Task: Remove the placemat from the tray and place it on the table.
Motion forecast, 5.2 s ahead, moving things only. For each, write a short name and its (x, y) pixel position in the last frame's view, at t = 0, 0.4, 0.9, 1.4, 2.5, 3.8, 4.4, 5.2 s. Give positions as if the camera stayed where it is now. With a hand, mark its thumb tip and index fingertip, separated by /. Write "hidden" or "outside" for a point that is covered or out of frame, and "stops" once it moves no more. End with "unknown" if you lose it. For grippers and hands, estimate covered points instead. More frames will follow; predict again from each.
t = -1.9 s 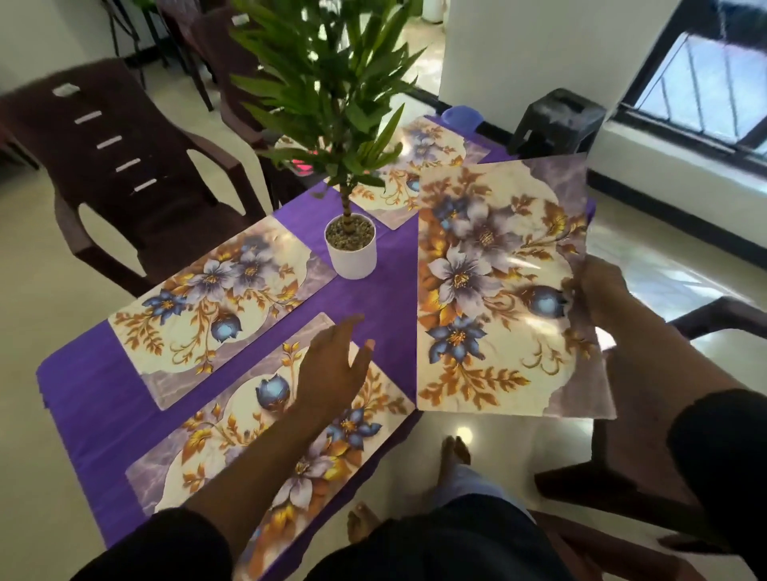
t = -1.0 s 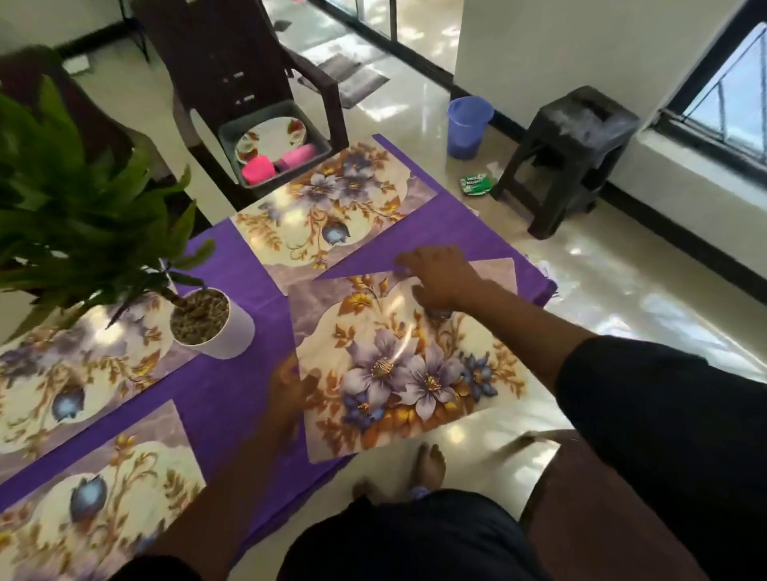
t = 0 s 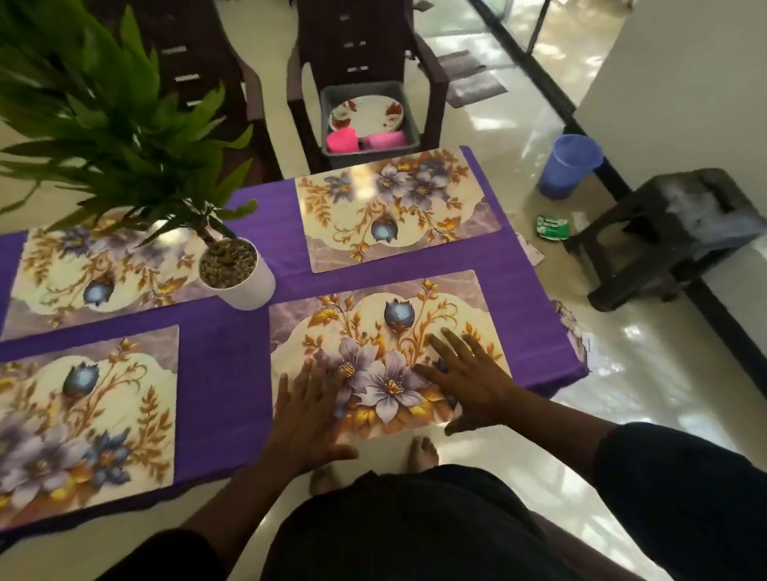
floral placemat: (78, 425) (78, 425) (78, 425) (78, 425) (78, 425) (62, 431) (71, 425) (83, 424)
left hand: (362, 455)/(339, 372) (360, 456)/(337, 368) (362, 445)/(339, 363) (364, 440)/(341, 359) (361, 436)/(340, 361) (57, 545)/(37, 461) (47, 543)/(52, 458) (57, 532)/(62, 455)
right hand: (442, 433)/(415, 362) (444, 422)/(418, 354) (449, 420)/(420, 352) (449, 419)/(422, 351) (448, 417)/(421, 352) (161, 478)/(140, 430) (146, 492)/(125, 434) (168, 489)/(139, 431)

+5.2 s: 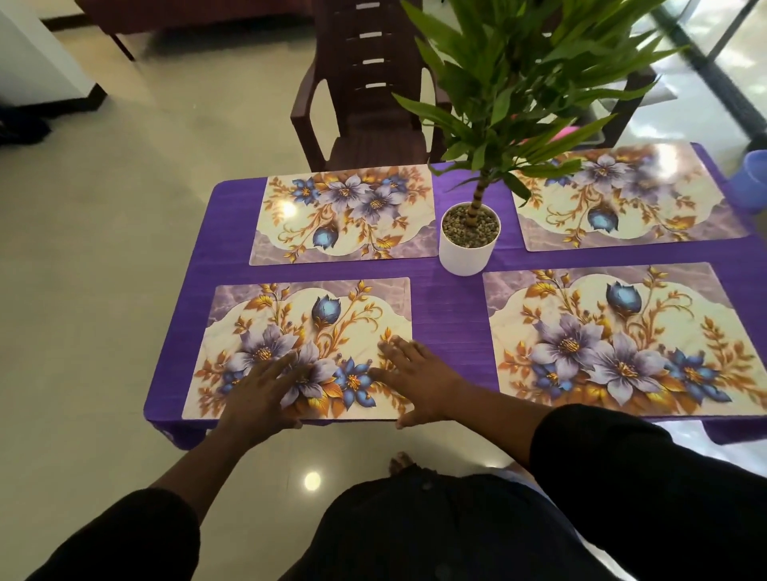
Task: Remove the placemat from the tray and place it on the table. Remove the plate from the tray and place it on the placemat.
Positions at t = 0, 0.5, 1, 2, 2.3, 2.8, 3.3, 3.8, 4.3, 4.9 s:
floral placemat: (623, 338) (623, 338) (623, 338) (592, 338) (586, 333) (544, 344) stops
floral placemat: (306, 350) (336, 352) stops
left hand: (303, 435)/(306, 370) (388, 338)/(378, 312) (580, 384)/(539, 331) (599, 442)/(577, 354) (617, 432)/(581, 346) outside outside outside (709, 92)/(709, 92) (562, 80)/(557, 88)
right hand: (394, 422)/(371, 365) (412, 372)/(406, 334) (629, 369)/(618, 338) (720, 425)/(677, 356) (723, 423)/(680, 353) outside outside outside (740, 75)/(733, 77) (574, 80)/(570, 81)

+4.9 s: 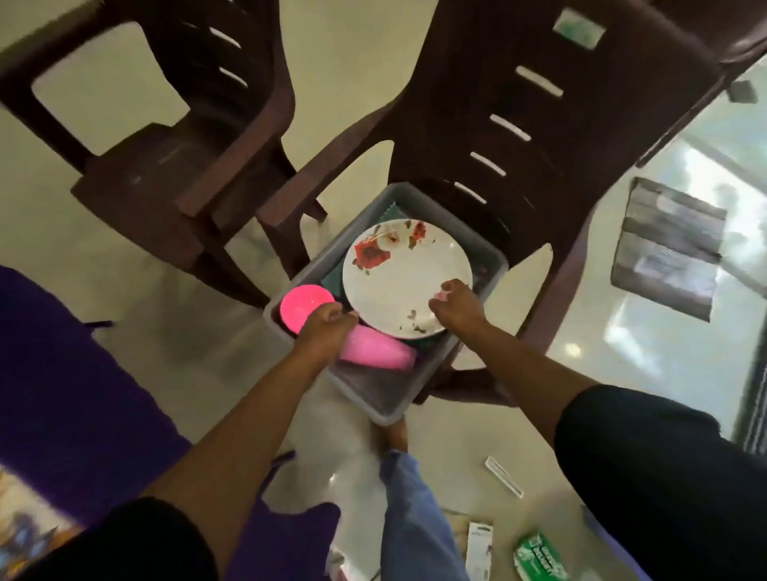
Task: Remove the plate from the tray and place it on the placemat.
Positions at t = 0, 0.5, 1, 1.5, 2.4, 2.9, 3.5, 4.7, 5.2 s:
white plate with roses: (406, 278) (405, 278) (414, 267) (322, 248) outside outside outside outside outside
left hand: (357, 313)/(352, 314) (373, 277)/(356, 290) (380, 266)/(372, 269) (154, 286)/(224, 270) outside outside unknown
right hand: (430, 299)/(443, 287) (458, 272)/(471, 250) (470, 255)/(474, 250) (414, 172)/(405, 166) outside outside (81, 560)/(80, 532) outside outside

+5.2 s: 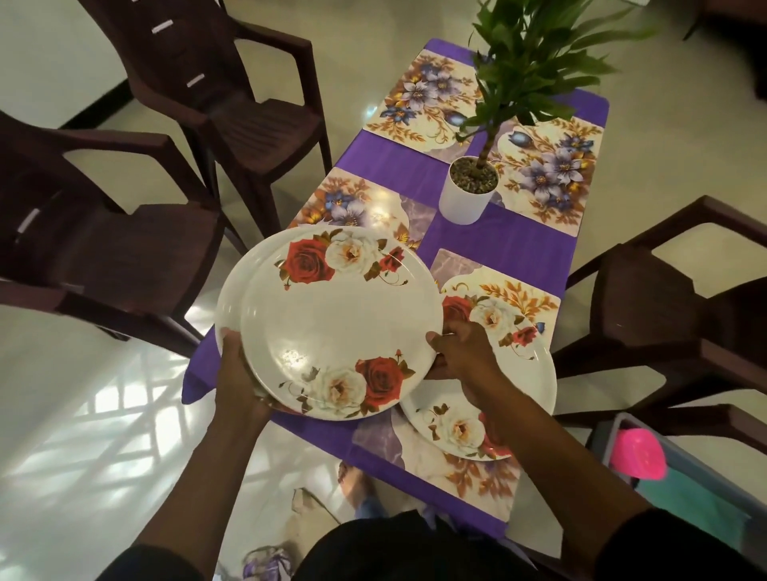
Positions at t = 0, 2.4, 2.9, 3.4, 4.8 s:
white plate with roses: (342, 321) (559, 160) (553, 165) (555, 148) (555, 148)
white plate with roses: (231, 305) hidden hidden (600, 197) (591, 58)
right hand: (427, 334)/(427, 327) (595, 190)/(596, 183) (590, 195)/(593, 199) (647, 145)/(637, 160) (594, 16)/(585, 28)

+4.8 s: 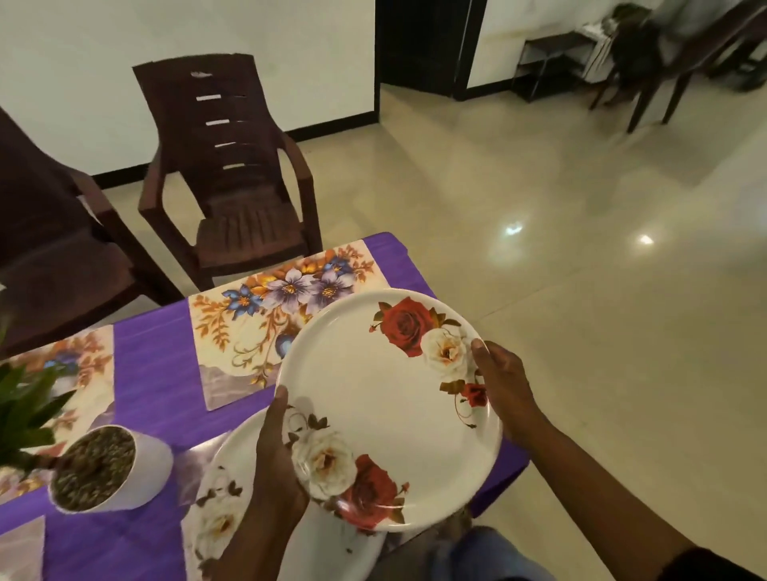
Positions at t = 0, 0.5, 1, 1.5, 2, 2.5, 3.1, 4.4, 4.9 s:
white plate with roses: (388, 410) (468, 351) (497, 284) (399, 226) (320, 183) (309, 213) (283, 254) (310, 305) (310, 303)
white plate with roses: hidden hidden (444, 299) (324, 282) (291, 261) (384, 284) (421, 323) (450, 275) (442, 272)
right hand: (476, 342)/(459, 347) (542, 277)/(532, 287) (517, 219)/(514, 224) (461, 205)/(443, 205) (365, 178)/(355, 175) (259, 176)/(262, 182) (197, 270)/(200, 280) (265, 363)/(271, 370) (261, 356)/(263, 368)

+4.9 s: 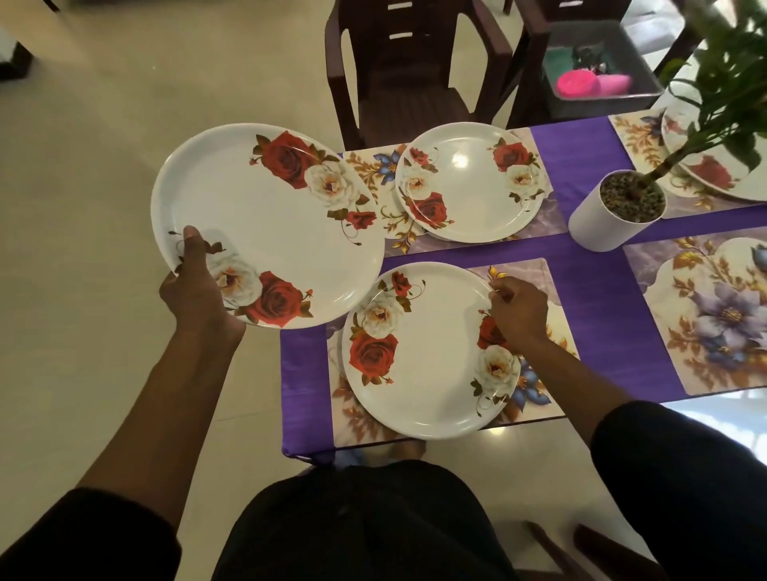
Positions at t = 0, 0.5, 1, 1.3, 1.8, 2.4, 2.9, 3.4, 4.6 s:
white plate with roses: (719, 146) (719, 146) (719, 146) (719, 146) (719, 146) (719, 146) (719, 146) (719, 146) (735, 146)
white plate with roses: (268, 225) (340, 258) (495, 337) (660, 376) outside outside outside (757, 302) (764, 307)
left hand: (197, 230)/(214, 245) (211, 241)/(260, 264) (403, 286)/(437, 306) (518, 330)/(526, 331) (685, 358)/(662, 340) (707, 356)/(676, 301) (678, 319)/(663, 318) (676, 313)/(667, 314) outside/(750, 243)
right hand: (494, 294)/(492, 285) (501, 275)/(470, 289) (558, 416)/(569, 387) (716, 472)/(725, 441) outside outside outside outside outside

